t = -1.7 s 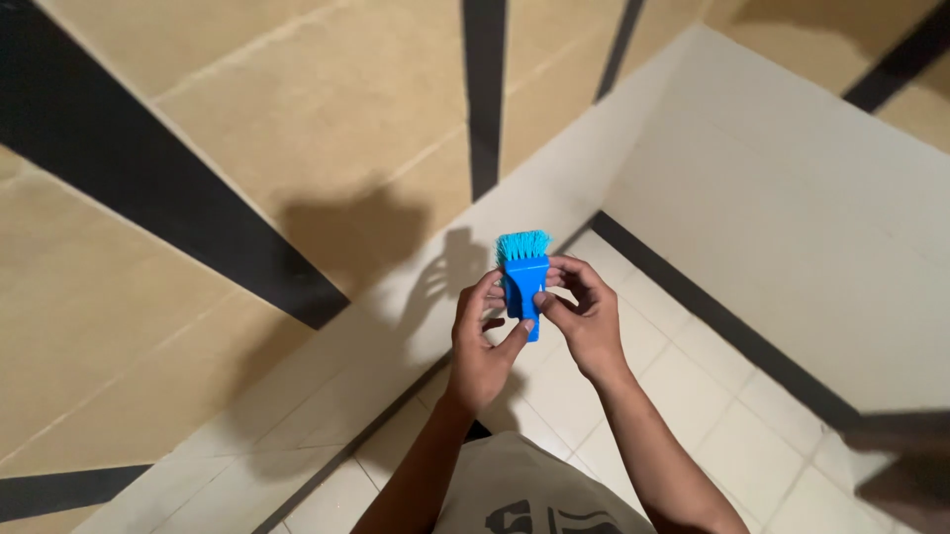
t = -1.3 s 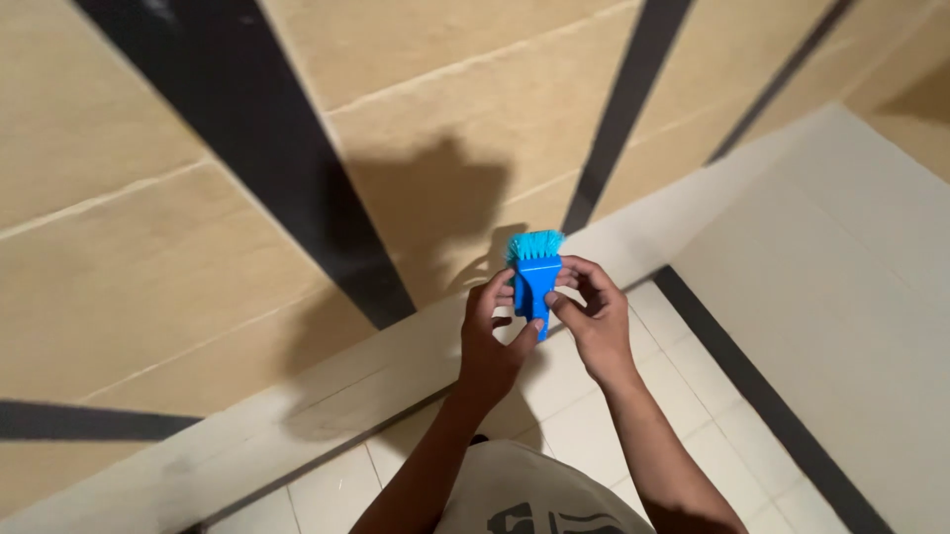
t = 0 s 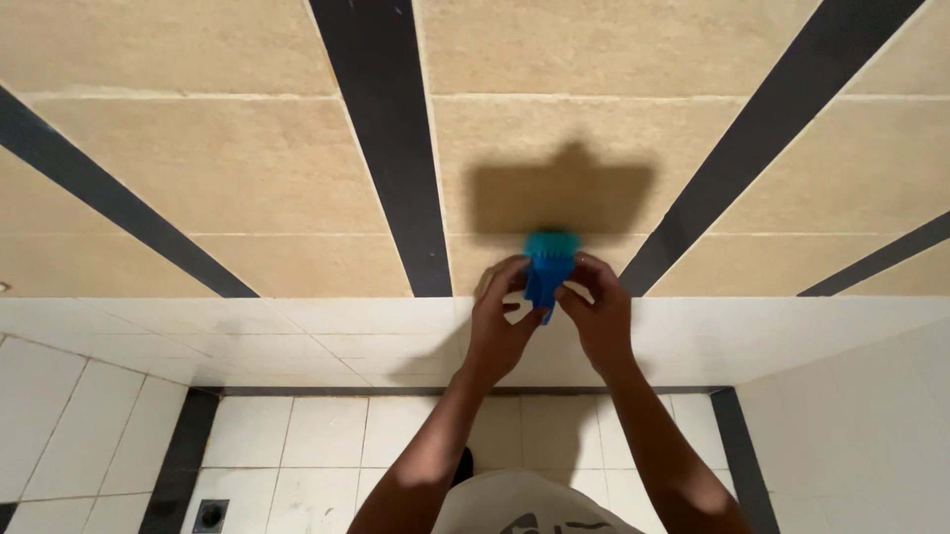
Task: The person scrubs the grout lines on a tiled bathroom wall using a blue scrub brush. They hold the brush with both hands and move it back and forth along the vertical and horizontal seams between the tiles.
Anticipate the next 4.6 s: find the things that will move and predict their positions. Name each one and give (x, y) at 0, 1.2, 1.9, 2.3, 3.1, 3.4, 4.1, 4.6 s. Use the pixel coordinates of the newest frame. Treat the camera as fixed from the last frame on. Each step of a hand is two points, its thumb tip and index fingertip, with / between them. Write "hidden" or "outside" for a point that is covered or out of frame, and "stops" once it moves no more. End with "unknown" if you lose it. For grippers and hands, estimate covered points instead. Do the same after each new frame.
blue scrub brush: (549, 268) (573, 235) (534, 276) (536, 280) (533, 288) (523, 290) (557, 281) (579, 286)
left hand: (544, 311)/(526, 258) (571, 286)/(549, 229) (531, 318)/(514, 276) (532, 321)/(517, 275) (528, 326)/(511, 279) (519, 327)/(501, 287) (551, 321)/(529, 277) (572, 323)/(553, 281)
right hand: (561, 290)/(573, 259) (593, 272)/(604, 221) (543, 300)/(561, 268) (545, 305)/(563, 273) (539, 311)/(556, 280) (533, 311)/(546, 281) (568, 304)/(584, 277) (589, 307)/(599, 286)

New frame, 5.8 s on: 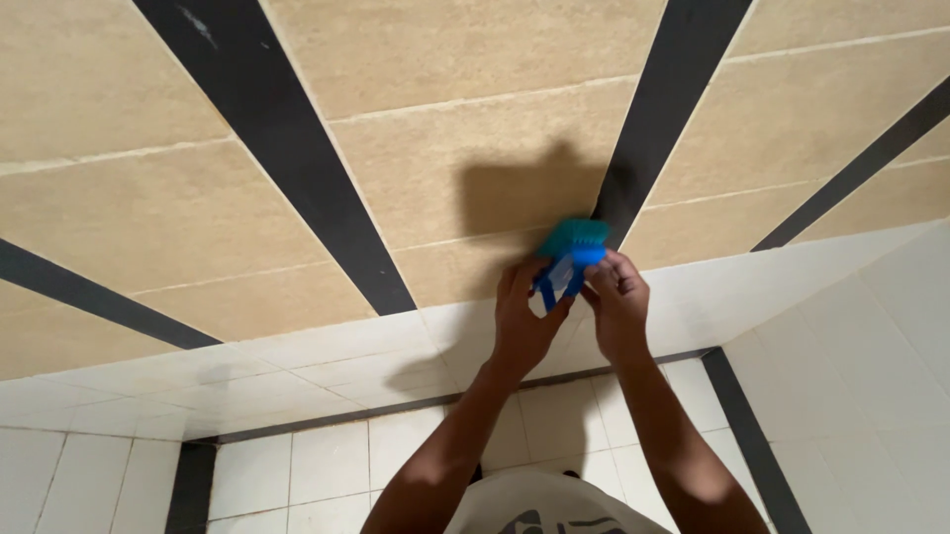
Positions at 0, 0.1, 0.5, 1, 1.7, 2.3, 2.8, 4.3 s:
blue scrub brush: (570, 257) (578, 250) (598, 221) (614, 263) (615, 414) outside outside (265, 414)
left hand: (568, 300)/(545, 260) (577, 293)/(553, 252) (598, 272)/(574, 230) (626, 306)/(596, 270) (651, 460)/(600, 435) outside outside (293, 459)/(242, 433)
right hand: (594, 267)/(592, 252) (603, 261)/(602, 243) (616, 245)/(621, 215) (634, 285)/(634, 251) (647, 430)/(628, 389) outside outside (302, 436)/(288, 391)

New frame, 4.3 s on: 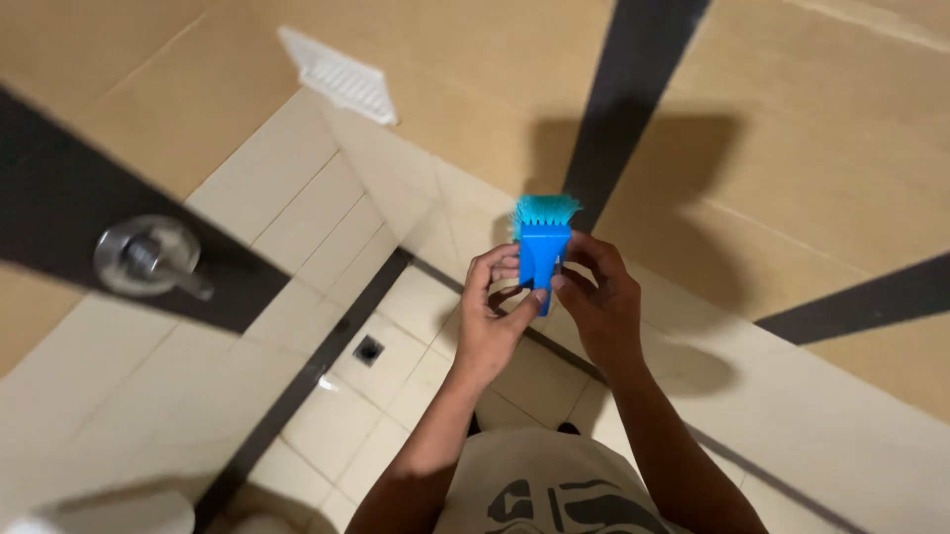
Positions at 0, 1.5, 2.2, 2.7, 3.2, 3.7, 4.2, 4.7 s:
blue scrub brush: (543, 245) (639, 208) (648, 207) (651, 220) (703, 203) (692, 225) (691, 230) (718, 204)
left hand: (542, 296)/(518, 248) (621, 245)/(614, 203) (631, 250)/(621, 206) (639, 254)/(628, 214) (676, 248)/(668, 194) (666, 266)/(661, 215) (666, 271)/(661, 224) (690, 248)/(683, 193)
right hand: (560, 283)/(573, 238) (646, 238)/(667, 209) (650, 243)/(674, 212) (645, 250)/(676, 221) (701, 234)/(732, 206) (686, 253)/(717, 228) (685, 258)/(713, 233) (714, 237)/(746, 209)

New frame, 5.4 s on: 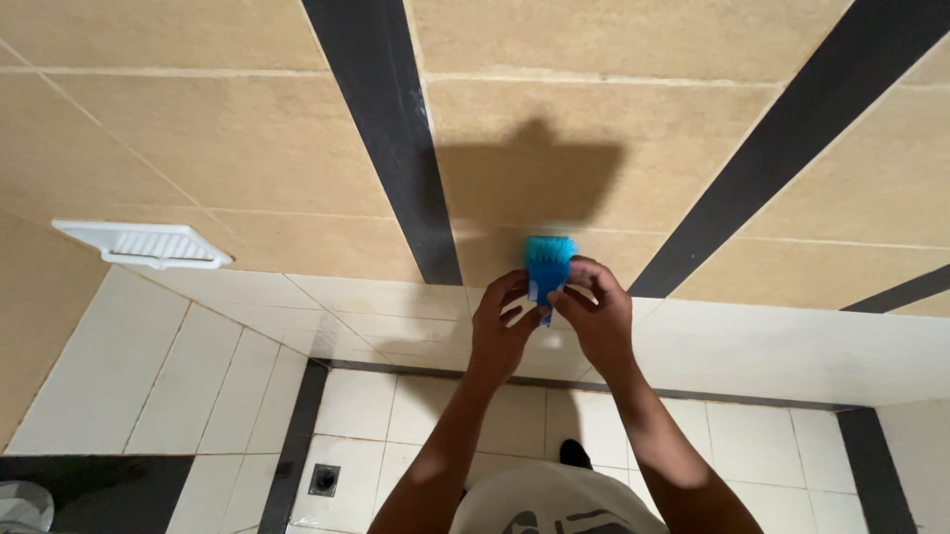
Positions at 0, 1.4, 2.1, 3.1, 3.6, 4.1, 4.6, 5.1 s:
blue scrub brush: (548, 270) (547, 274) (561, 256) (562, 261) (579, 252) (590, 253) (625, 267) (579, 273)
left hand: (543, 312)/(524, 273) (542, 314)/(522, 278) (554, 298)/(532, 256) (555, 301)/(533, 263) (565, 306)/(531, 265) (569, 297)/(527, 251) (606, 307)/(576, 253) (556, 312)/(516, 262)
right hand: (556, 296)/(565, 268) (554, 301)/(564, 274) (569, 280)/(582, 250) (569, 287)/(581, 258) (597, 273)/(608, 248) (617, 276)/(645, 251) (663, 290)/(680, 271) (612, 295)/(633, 274)

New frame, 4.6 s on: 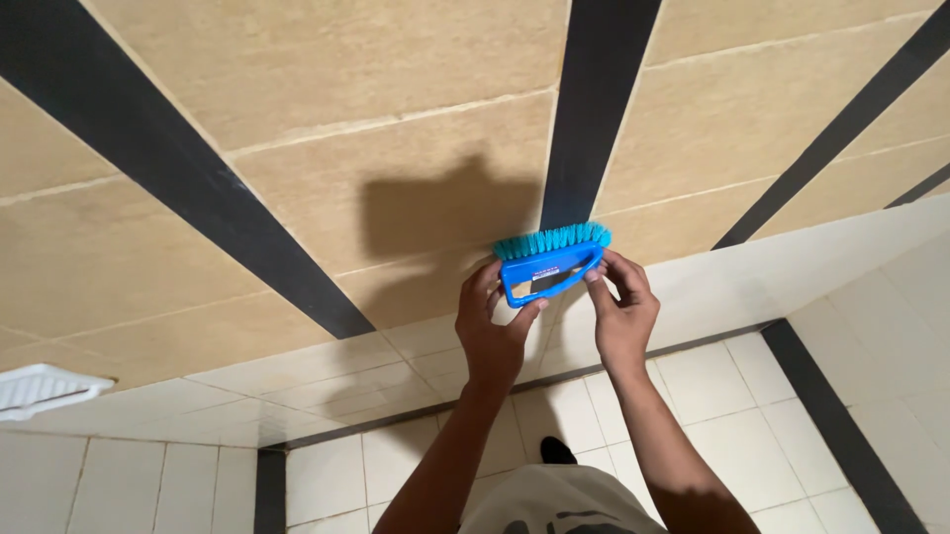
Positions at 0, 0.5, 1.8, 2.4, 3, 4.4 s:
blue scrub brush: (551, 261) (510, 278) (504, 272) (512, 269) (463, 280) (459, 283)
left hand: (543, 303)/(502, 259) (498, 322)/(447, 283) (490, 311)/(446, 271) (500, 306)/(454, 270) (450, 323)/(405, 293) (445, 326)/(399, 295)
right hand: (590, 274)/(600, 252) (546, 291)/(560, 266) (545, 284)/(553, 266) (543, 284)/(561, 254) (502, 295)/(513, 266) (499, 299)/(510, 271)

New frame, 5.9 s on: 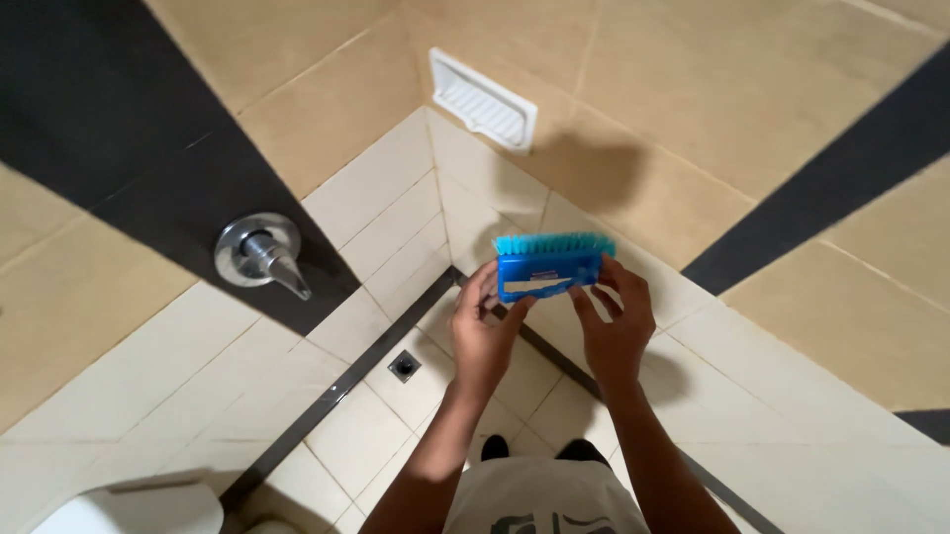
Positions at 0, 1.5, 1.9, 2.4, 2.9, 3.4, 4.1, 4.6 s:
blue scrub brush: (551, 266) (584, 213) (612, 213) (644, 212) (639, 241) (637, 242) (680, 194) (654, 219)
left hand: (530, 300)/(500, 258) (546, 242)/(531, 192) (570, 234)/(568, 184) (600, 234)/(598, 183) (596, 258)/(599, 213) (597, 257)/(598, 213) (628, 215)/(627, 158) (609, 240)/(610, 188)
right hand: (574, 290)/(602, 255) (604, 245)/(635, 222) (625, 249)/(664, 232) (657, 246)/(695, 230) (652, 272)/(685, 261) (650, 274)/(683, 264) (697, 232)/(737, 218) (669, 252)/(704, 243)

